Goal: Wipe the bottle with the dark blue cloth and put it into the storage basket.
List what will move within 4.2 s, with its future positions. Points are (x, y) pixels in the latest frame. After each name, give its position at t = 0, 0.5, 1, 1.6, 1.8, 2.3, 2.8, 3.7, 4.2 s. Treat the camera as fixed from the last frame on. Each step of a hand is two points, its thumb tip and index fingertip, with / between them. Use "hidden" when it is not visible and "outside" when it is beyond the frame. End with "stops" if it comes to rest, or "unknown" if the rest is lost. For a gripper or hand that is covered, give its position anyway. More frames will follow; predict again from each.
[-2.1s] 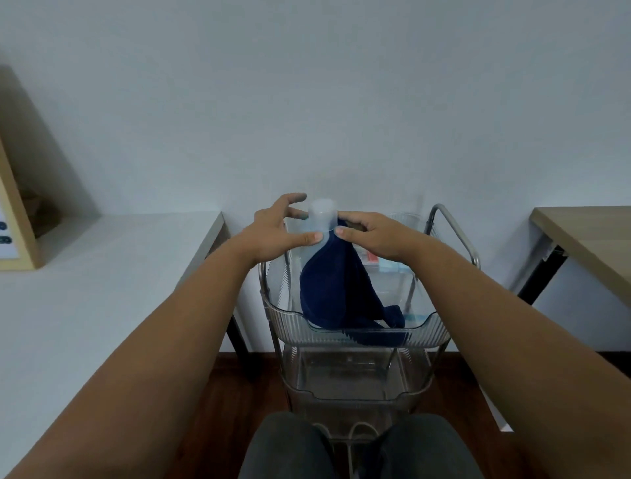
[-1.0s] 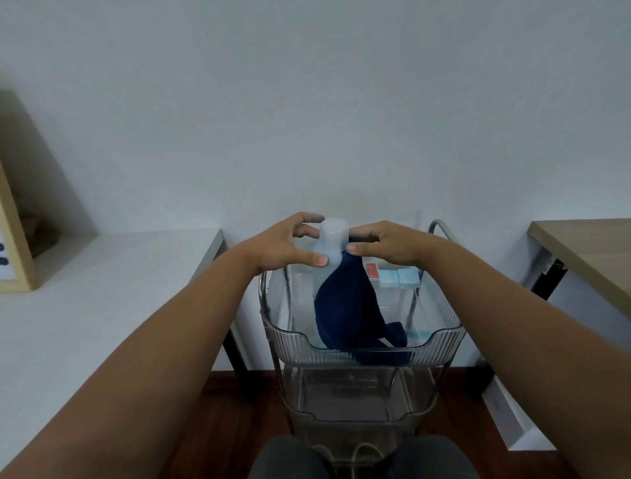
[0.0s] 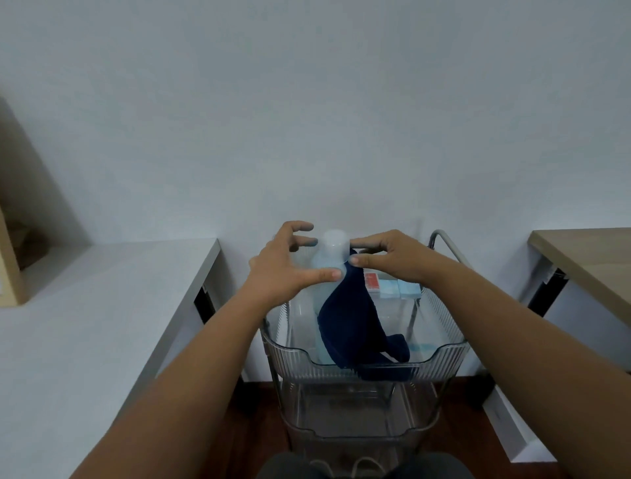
dark blue cloth: (355, 324) (359, 326) (362, 321) (362, 322) (362, 323) (368, 320) (371, 317) (363, 320) (361, 320)
left hand: (344, 273)/(317, 229) (344, 272)/(316, 234) (350, 267)/(305, 225) (356, 268)/(308, 221) (354, 271)/(310, 222) (366, 278)/(309, 234) (360, 277)/(320, 222) (354, 274)/(312, 233) (331, 276)/(328, 233)
right hand: (349, 260)/(338, 246) (354, 255)/(344, 246) (353, 258)/(349, 246) (352, 254)/(344, 243) (354, 254)/(345, 244) (364, 259)/(349, 246) (356, 255)/(340, 247) (353, 259)/(345, 244) (352, 271)/(338, 248)

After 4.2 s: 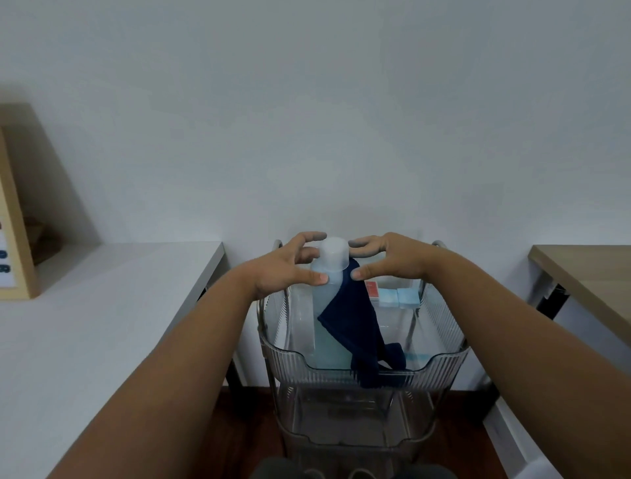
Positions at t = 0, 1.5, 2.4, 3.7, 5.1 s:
translucent plastic bottle with pale green liquid: (332, 305) (332, 305) (331, 306) (331, 308) (317, 304)
left hand: (328, 281)/(328, 240) (343, 284)/(302, 224) (340, 265)/(314, 208) (340, 265)/(335, 254) (317, 261)/(320, 239)
right hand: (349, 277)/(336, 255) (346, 272)/(330, 259) (368, 260)/(360, 255) (353, 262)/(343, 259) (327, 253)/(328, 255)

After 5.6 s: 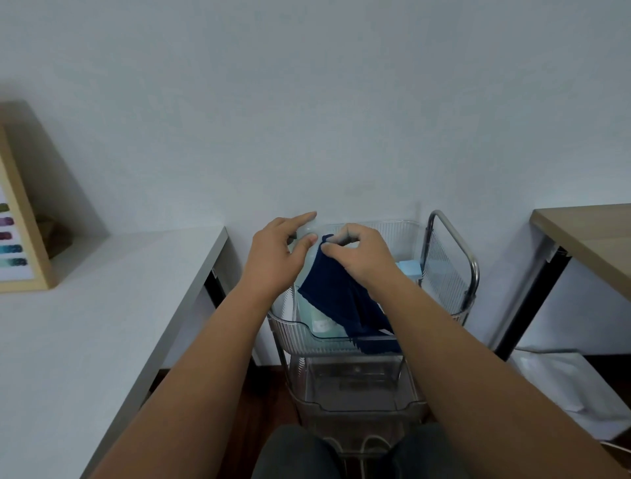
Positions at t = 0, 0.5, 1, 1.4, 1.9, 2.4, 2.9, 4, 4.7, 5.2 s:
translucent plastic bottle with pale green liquid: (317, 282) (317, 277) (305, 262) (296, 229) (306, 201) (336, 192) (327, 204) (326, 199) (337, 204) (323, 201)
dark blue cloth: (342, 296) (373, 290) (349, 296) (341, 296) (368, 292) (342, 273) (386, 282) (381, 305) (397, 309) (395, 306)
left hand: (314, 233)/(314, 211) (337, 248)/(294, 217) (323, 225)/(298, 229) (298, 192)/(276, 188) (295, 164)/(287, 144) (341, 186)/(342, 137) (332, 161)/(290, 156) (336, 174)/(291, 148) (321, 188)/(300, 137) (335, 180)/(289, 164)
right hand: (322, 243)/(325, 245) (385, 244)/(385, 245) (312, 267)/(321, 238) (318, 268)/(332, 228) (332, 265)/(346, 206) (324, 239)/(350, 173) (341, 261)/(367, 185) (336, 247)/(359, 185) (347, 283)/(369, 194) (343, 258)/(363, 181)

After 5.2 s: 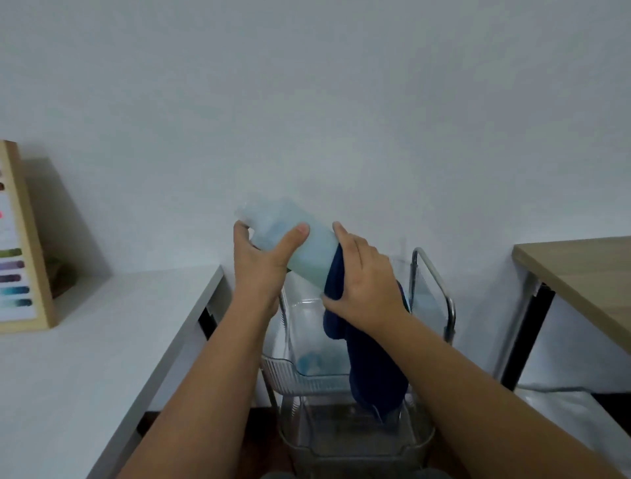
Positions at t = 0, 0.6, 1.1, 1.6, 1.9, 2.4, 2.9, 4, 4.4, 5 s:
translucent plastic bottle with pale green liquid: (299, 245) (301, 248) (292, 247) (304, 251) (300, 256) (298, 255) (294, 254) (276, 258) (279, 260) (293, 256)
dark blue cloth: (370, 342) (368, 345) (358, 343) (371, 348) (371, 344) (344, 342) (353, 342) (349, 334) (360, 342) (363, 352)
left hand: (307, 227)/(270, 212) (294, 230)/(274, 212) (284, 217)/(252, 224) (298, 243)/(286, 209) (299, 230)/(264, 229) (301, 255)/(297, 222) (299, 252)/(276, 229) (238, 235)/(235, 240) (243, 244)/(236, 242) (285, 242)/(257, 221)
right hand: (322, 295)/(337, 225) (327, 320)/(345, 243) (319, 291)/(341, 225) (325, 314)/(339, 237) (340, 300)/(348, 239) (297, 302)/(309, 216) (302, 296)/(314, 217) (351, 270)/(387, 246) (357, 256)/(368, 240) (362, 277)/(354, 268)

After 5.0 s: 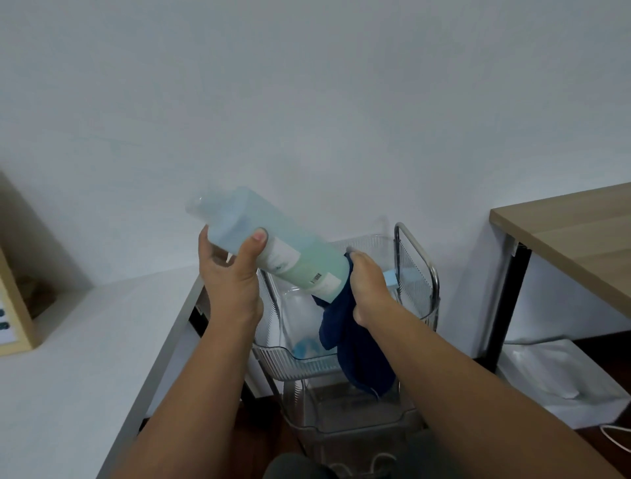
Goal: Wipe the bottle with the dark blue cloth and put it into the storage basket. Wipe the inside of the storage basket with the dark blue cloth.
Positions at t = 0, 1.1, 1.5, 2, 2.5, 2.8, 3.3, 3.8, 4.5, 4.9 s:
translucent plastic bottle with pale green liquid: (273, 245) (287, 276) (286, 271) stops
dark blue cloth: (355, 332) (369, 324) (355, 313) (345, 304) (322, 248) (323, 216) (328, 273) (347, 333) (344, 337) (314, 347)
left hand: (262, 232)/(232, 214) (298, 258)/(265, 244) (314, 254)/(294, 222) (333, 259)/(332, 251) (316, 220)/(302, 214) (286, 199)/(282, 198) (276, 247)/(276, 254) (306, 318)/(307, 303) (265, 266)/(258, 253) (246, 274)/(245, 255)
right hand: (346, 259)/(337, 251) (358, 276)/(345, 268) (333, 262)/(334, 241) (328, 204)/(326, 172) (356, 113)/(359, 66) (366, 72)/(366, 36) (411, 206)/(399, 191) (399, 277)/(391, 280) (348, 338)/(399, 311) (326, 346)/(331, 341)

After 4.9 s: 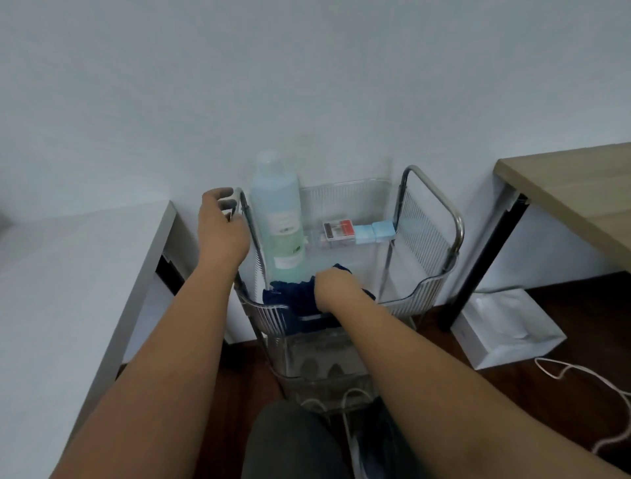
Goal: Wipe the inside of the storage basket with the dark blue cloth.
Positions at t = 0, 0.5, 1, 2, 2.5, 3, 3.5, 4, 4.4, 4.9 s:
translucent plastic bottle with pale green liquid: (279, 214) (279, 214) (279, 214) (279, 214) (258, 195) (254, 185) (260, 206) (265, 212) stops
dark blue cloth: (308, 300) (290, 310) (277, 308) (367, 282) (335, 276) (283, 287) (301, 286) (333, 310) (327, 300) (385, 273)
left hand: (231, 216)/(229, 192) (233, 220)/(232, 198) (233, 226)/(238, 202) (306, 202)/(245, 152) (278, 172)/(234, 156) (276, 167)/(227, 150) (283, 186)/(241, 166) (283, 205)/(246, 176) (282, 203)/(243, 184) (285, 202)/(242, 187)
right hand: (322, 299)/(325, 294) (290, 300)/(292, 300) (290, 297)/(286, 291) (368, 270)/(367, 265) (328, 272)/(325, 264) (274, 289)/(265, 280) (297, 286)/(283, 280) (339, 307)/(320, 320) (328, 294)/(310, 293) (385, 267)/(388, 259)

